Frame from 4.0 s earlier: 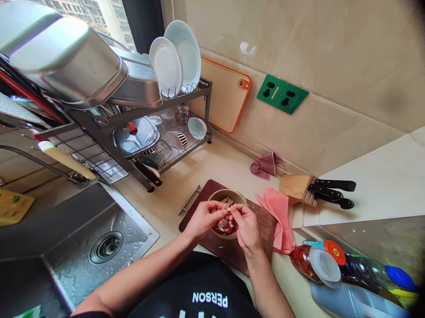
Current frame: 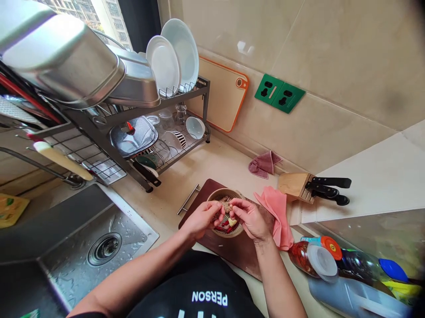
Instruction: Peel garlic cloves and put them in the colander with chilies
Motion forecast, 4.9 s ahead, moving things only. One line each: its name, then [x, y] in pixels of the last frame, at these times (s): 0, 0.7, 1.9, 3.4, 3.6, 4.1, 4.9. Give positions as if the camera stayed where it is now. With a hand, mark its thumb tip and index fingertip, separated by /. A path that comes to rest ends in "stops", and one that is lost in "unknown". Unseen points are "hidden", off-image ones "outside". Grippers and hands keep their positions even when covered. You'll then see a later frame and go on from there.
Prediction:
garlic clove: [231, 212] [227, 211] [223, 209] [234, 201] [226, 205] [224, 205] [222, 206]
left hand: [226, 203]/[224, 215] [231, 212]/[227, 227] [224, 213]/[220, 224] [222, 211]/[223, 220] [223, 211]/[225, 217] [227, 208]/[224, 220] [220, 210]/[219, 219]
right hand: [232, 208]/[230, 204] [228, 211]/[227, 215] [224, 209]/[223, 212] [232, 203]/[230, 201] [230, 206]/[224, 206] [232, 208]/[219, 208] [226, 207]/[221, 204]

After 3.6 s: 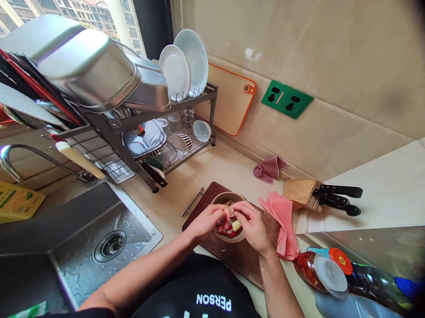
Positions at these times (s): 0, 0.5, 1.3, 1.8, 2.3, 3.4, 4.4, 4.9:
left hand: [228, 215]/[229, 221] [231, 213]/[228, 224] [225, 214]/[223, 223] [229, 205]/[228, 221] [233, 209]/[226, 222] [232, 215]/[227, 225] [227, 209]/[221, 219] [228, 216]/[225, 226]
right hand: [235, 210]/[228, 211] [236, 212]/[224, 212] [231, 212]/[225, 208] [233, 211]/[232, 208] [235, 210]/[235, 209] [234, 213]/[231, 214] [229, 213]/[223, 210] [238, 208]/[235, 204]

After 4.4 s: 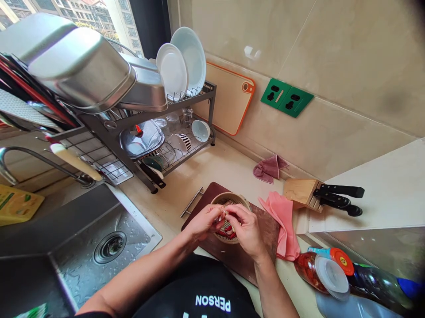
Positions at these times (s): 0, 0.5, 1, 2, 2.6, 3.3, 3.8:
garlic clove: [224, 210] [236, 208] [233, 210] [233, 212] [233, 214] [233, 222] [230, 222]
left hand: [226, 210]/[220, 221] [227, 217]/[225, 227] [226, 212]/[225, 221] [229, 209]/[227, 218] [233, 213]/[227, 224] [236, 223]/[233, 235] [233, 222]/[228, 235]
right hand: [228, 215]/[222, 211] [237, 210]/[234, 205] [234, 212]/[232, 206] [236, 215]/[236, 207] [235, 217]/[234, 210] [233, 229]/[233, 222] [232, 227]/[231, 217]

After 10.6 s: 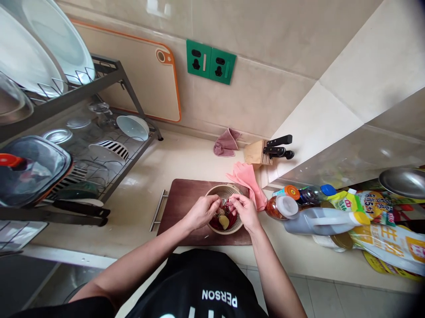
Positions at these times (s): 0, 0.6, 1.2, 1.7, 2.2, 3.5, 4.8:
garlic clove: [229, 202] [226, 202] [228, 207] [237, 211] [234, 211] stops
left hand: [222, 201]/[221, 210] [230, 205]/[228, 218] [231, 210]/[228, 224] [240, 213]/[236, 230] [238, 213]/[230, 226] [237, 220]/[234, 225] [236, 213]/[228, 226]
right hand: [231, 197]/[229, 198] [230, 203]/[226, 202] [232, 208]/[226, 208] [241, 213]/[235, 212] [239, 213]/[233, 211] [236, 215]/[235, 211] [237, 212]/[227, 211]

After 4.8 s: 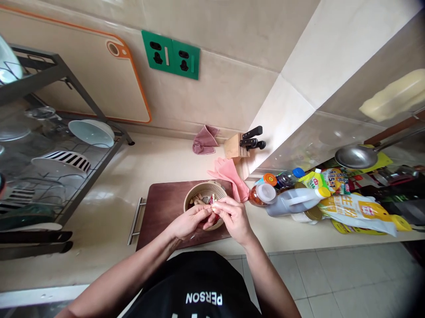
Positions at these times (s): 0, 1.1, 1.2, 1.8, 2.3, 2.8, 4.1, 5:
garlic clove: [212, 206] [219, 204] [218, 203] [212, 204] [211, 205] [220, 199] [207, 205] [218, 202]
left hand: [216, 207]/[210, 222] [215, 210]/[217, 218] [214, 210]/[215, 216] [212, 206]/[209, 219] [211, 206]/[205, 217] [210, 209]/[206, 220] [211, 207]/[203, 217] [210, 213]/[213, 217]
right hand: [217, 207]/[207, 207] [223, 204]/[219, 201] [223, 204]/[219, 201] [214, 207]/[212, 204] [212, 206]/[207, 204] [222, 198]/[221, 194] [212, 206]/[204, 204] [221, 202]/[220, 200]

